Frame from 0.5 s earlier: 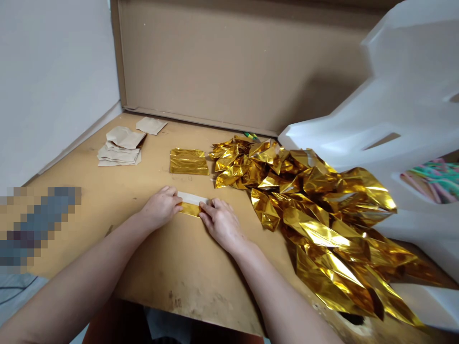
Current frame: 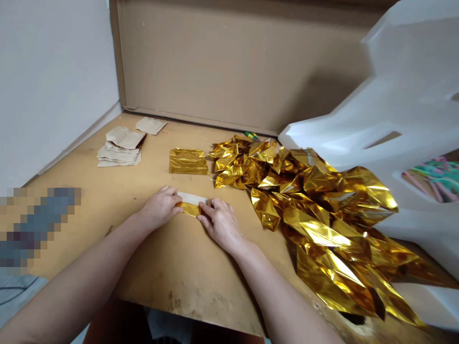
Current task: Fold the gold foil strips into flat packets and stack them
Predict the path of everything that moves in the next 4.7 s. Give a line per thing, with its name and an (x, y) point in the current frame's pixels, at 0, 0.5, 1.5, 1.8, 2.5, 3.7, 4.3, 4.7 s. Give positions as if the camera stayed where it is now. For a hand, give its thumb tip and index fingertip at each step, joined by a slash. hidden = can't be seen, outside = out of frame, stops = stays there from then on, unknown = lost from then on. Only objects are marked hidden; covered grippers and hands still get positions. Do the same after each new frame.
gold foil sheet with pale paper backing: (189, 204) (190, 205) (191, 211) (191, 211) (192, 216) (194, 217) stops
left hand: (180, 208)/(182, 206) (180, 205)/(182, 206) (179, 208)/(178, 199) (177, 208)/(182, 195) (180, 209)/(183, 214) (181, 225)/(180, 223) (179, 221)/(175, 221) (181, 220)/(177, 217)
right hand: (198, 214)/(196, 207) (200, 209)/(197, 206) (202, 211)/(204, 206) (202, 212)/(202, 201) (203, 214)/(199, 215) (208, 225)/(203, 215) (214, 223)/(209, 215) (212, 223)/(211, 219)

